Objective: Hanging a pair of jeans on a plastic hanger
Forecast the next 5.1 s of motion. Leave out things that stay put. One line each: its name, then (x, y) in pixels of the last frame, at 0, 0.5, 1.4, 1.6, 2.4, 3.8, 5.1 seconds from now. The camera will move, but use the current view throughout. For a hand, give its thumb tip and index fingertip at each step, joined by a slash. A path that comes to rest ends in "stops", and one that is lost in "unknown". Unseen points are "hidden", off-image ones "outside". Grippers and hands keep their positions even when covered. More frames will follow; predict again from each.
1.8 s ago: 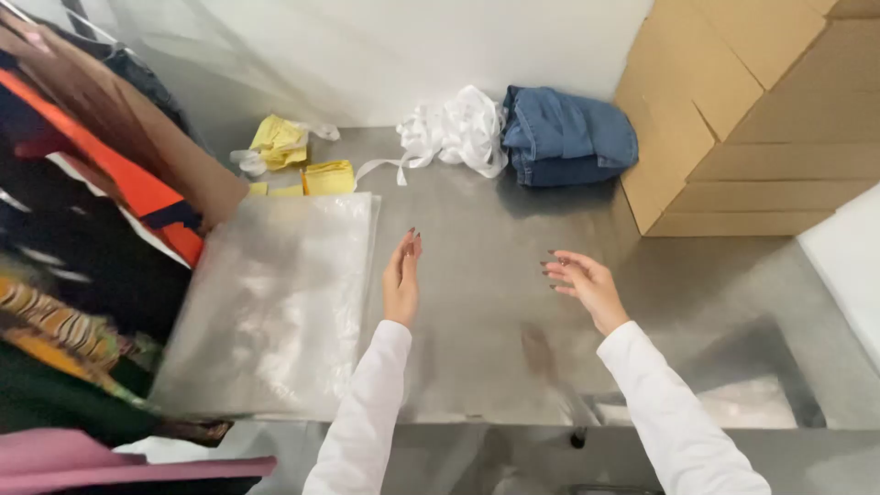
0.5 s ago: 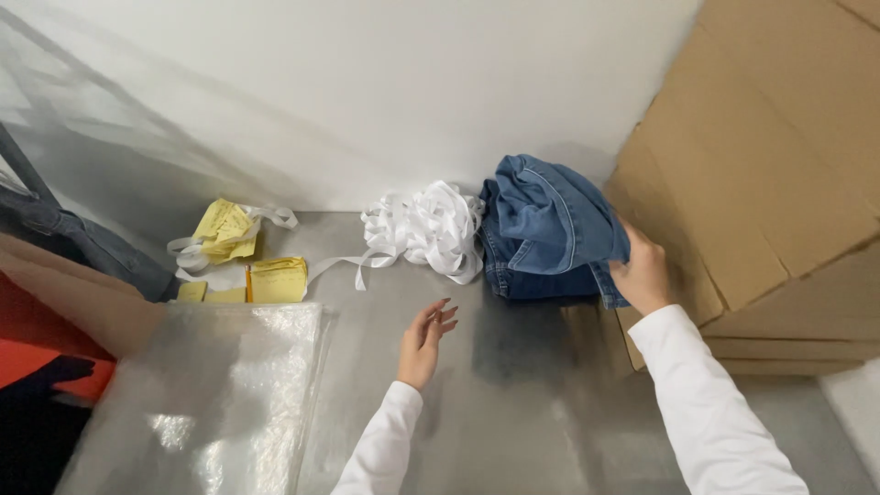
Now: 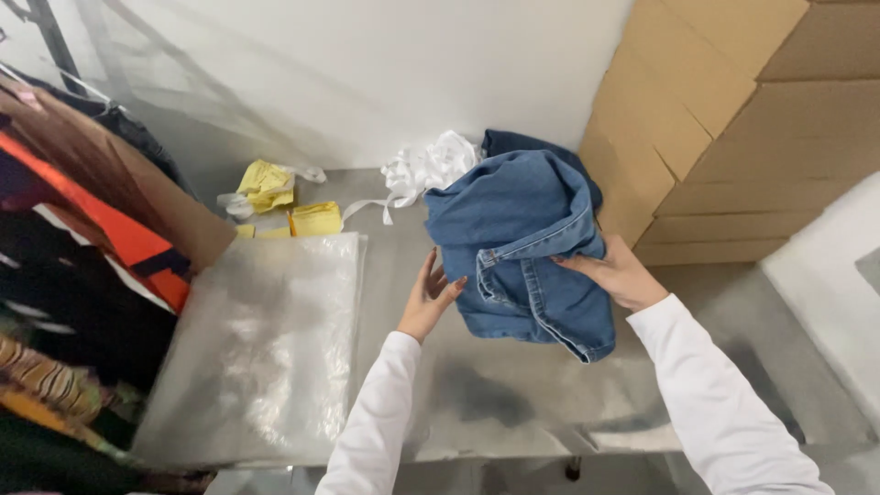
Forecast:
light blue jeans: (523, 247) (429, 424) (418, 467) (437, 454) (432, 493) outside outside
left hand: (471, 277)/(438, 248) (383, 432)/(383, 402) (339, 483)/(348, 444) (355, 483)/(367, 443) (397, 460)/(400, 434) (354, 459)/(362, 425) outside/(429, 450)
right hand: (546, 252)/(550, 245) (462, 415)/(472, 388) (597, 389)/(652, 342) (529, 454)/(522, 404) outside/(418, 474) outside (459, 387)/(459, 379)

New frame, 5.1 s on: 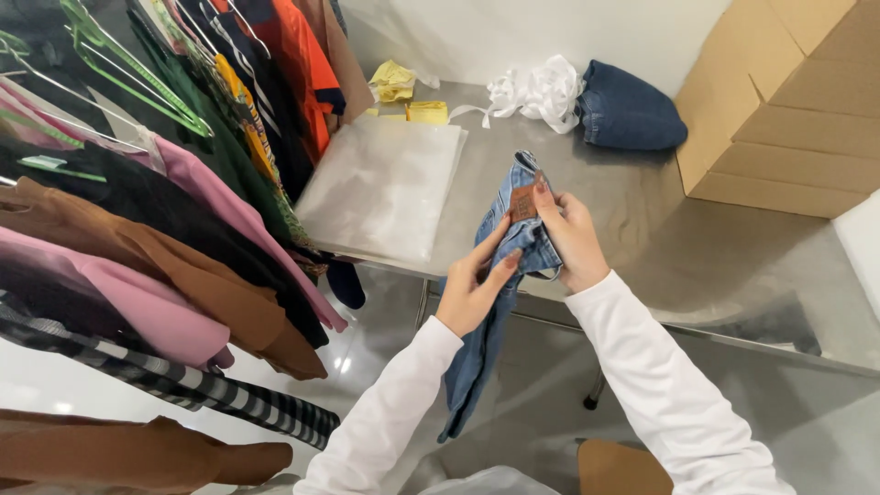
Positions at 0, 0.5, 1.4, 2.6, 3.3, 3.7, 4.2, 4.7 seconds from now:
light blue jeans: (498, 268) (503, 295) (479, 318) (329, 302) (233, 269) (248, 265) (256, 265) (310, 285)
white wire hanger: hidden hidden hidden hidden (155, 79) (167, 59) (171, 29) (361, 77)
left hand: (511, 263)/(505, 226) (374, 223)/(396, 225) (374, 270)/(351, 268) (173, 229)/(185, 215) (146, 195)/(162, 182) (148, 191)/(163, 183) (180, 188)/(199, 181) (229, 188)/(252, 184)
right hand: (538, 183)/(533, 199) (574, 232)/(563, 219) (624, 239)/(614, 247) (405, 170)/(398, 169) (191, 96)/(197, 93) (185, 90)/(200, 95) (194, 5)/(202, 24) (446, 95)/(419, 92)

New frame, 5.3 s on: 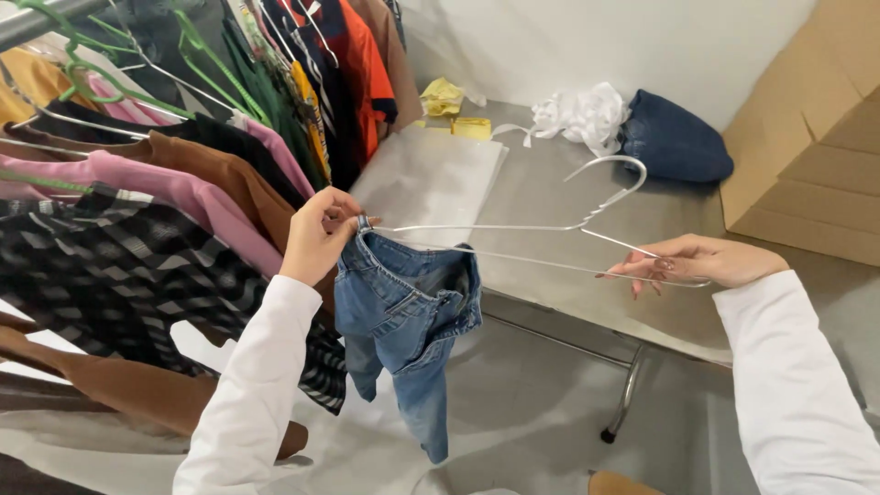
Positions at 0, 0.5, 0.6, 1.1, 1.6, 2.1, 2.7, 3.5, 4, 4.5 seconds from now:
light blue jeans: (406, 319) (445, 334) (450, 337) (464, 331) (455, 307) (440, 311) (430, 319) (470, 301) (480, 309) (495, 307)
white wire hanger: (564, 237) (585, 259) (586, 259) (592, 256) (587, 243) (572, 226) (500, 196) (500, 183) (494, 189) (491, 198)
left hand: (356, 220)/(357, 217) (392, 226)/(404, 222) (395, 227)/(406, 222) (414, 230)/(421, 223) (414, 206)/(425, 203) (375, 172)/(385, 178) (313, 181)/(324, 186) (329, 194)/(336, 197) (345, 216)/(350, 219) (344, 224)/(359, 235)
right hand: (657, 265)/(621, 254) (660, 300)/(626, 300) (663, 303)/(629, 303) (662, 302)/(629, 298) (651, 296)/(622, 295) (646, 269)/(609, 246) (569, 285)/(548, 298) (634, 248)/(690, 230) (644, 247)/(660, 217) (670, 239)/(669, 207)

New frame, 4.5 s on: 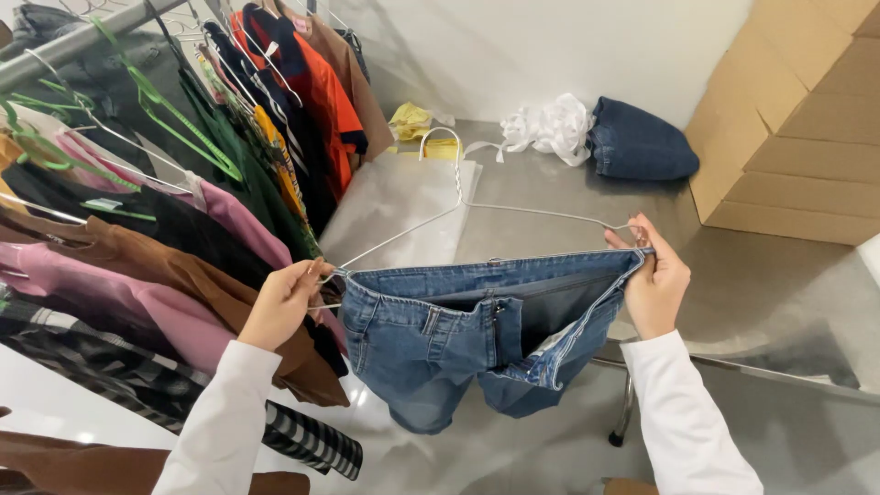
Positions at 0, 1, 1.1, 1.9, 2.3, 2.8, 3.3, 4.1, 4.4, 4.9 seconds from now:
light blue jeans: (481, 334) (459, 342) (460, 347) (477, 358) (491, 400) (408, 468) (260, 442) (95, 396) (140, 407) (99, 393)
white wire hanger: (465, 224) (426, 230) (428, 233) (481, 241) (472, 296) (314, 356) (146, 332) outside outside outside
left hand: (317, 266)/(335, 274) (296, 250)/(295, 262) (295, 247)/(295, 259) (333, 235)/(334, 235) (269, 258)/(250, 240) (92, 316)/(109, 295) (30, 334)/(8, 330) (20, 470)/outside (58, 440)/outside (153, 399)/(58, 396)
right hand: (646, 245)/(641, 214) (612, 278)/(612, 283) (610, 290)/(606, 290) (599, 302)/(554, 288) (568, 345)/(515, 318) (427, 355)/(364, 346) (252, 345)/(194, 332) outside outside (89, 358)/(76, 338)

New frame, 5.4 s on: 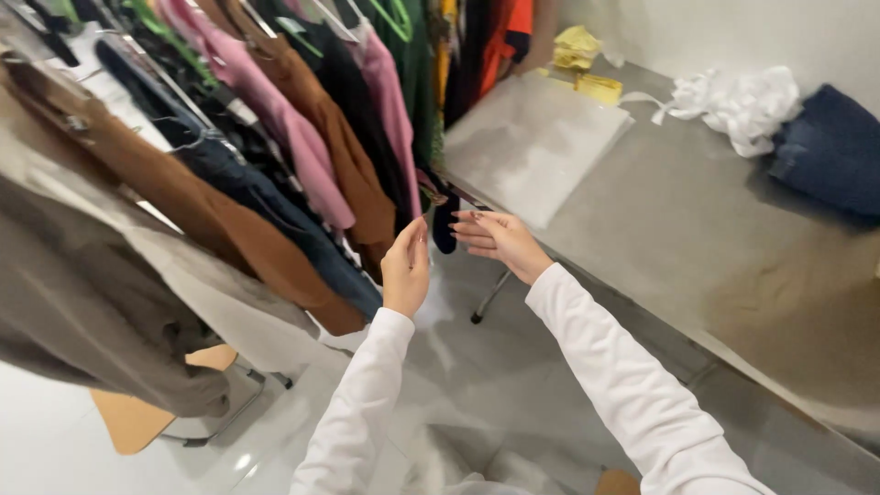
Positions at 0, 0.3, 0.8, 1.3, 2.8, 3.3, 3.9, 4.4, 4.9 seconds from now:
dark blue jeans: (829, 154) (829, 154) (829, 154) (829, 154) outside outside (687, 185) (683, 264) (635, 283)
left hand: (419, 243)/(419, 218) (508, 251)/(514, 235) (637, 247)/(645, 239) (660, 204)/(669, 208) (677, 181)/(684, 186) (681, 157)/(685, 143) (659, 148)/(684, 173) (607, 223)/(618, 217) (644, 278)/(649, 274)
right hand: (475, 215)/(458, 213) (605, 262)/(586, 258) (748, 307)/(725, 301) (751, 267)/(729, 263) outside outside (776, 254)/(762, 192) (792, 317)/(764, 271) (623, 319)/(686, 273)

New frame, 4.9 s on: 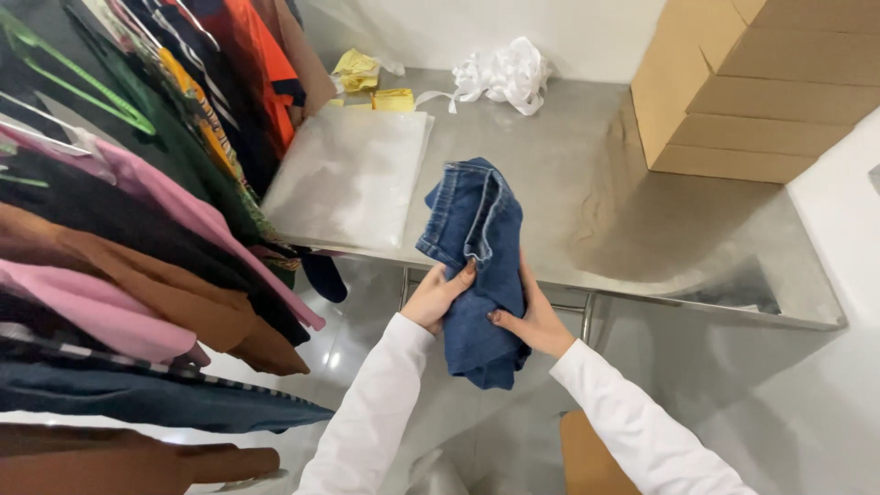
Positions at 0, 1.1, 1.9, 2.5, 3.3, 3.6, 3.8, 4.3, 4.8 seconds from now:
dark blue jeans: (478, 268) (398, 280) (370, 249) (450, 212) (433, 255) (443, 245) (447, 240) (453, 303) (453, 297)
left hand: (480, 263)/(484, 256) (298, 244)/(300, 226) (334, 213)/(342, 192) (386, 246)/(397, 238) (426, 194)/(420, 158) (426, 185)/(450, 173) (383, 163)/(412, 160) (345, 167)/(335, 188) (334, 177)/(338, 182)
right hand: (478, 308)/(511, 240) (635, 266)/(608, 257) (522, 213)/(484, 236) (554, 107)/(543, 99) (424, 266)/(435, 173) (456, 232)/(453, 210) (555, 202)/(553, 189) (661, 173)/(651, 143) (682, 151)/(677, 158)

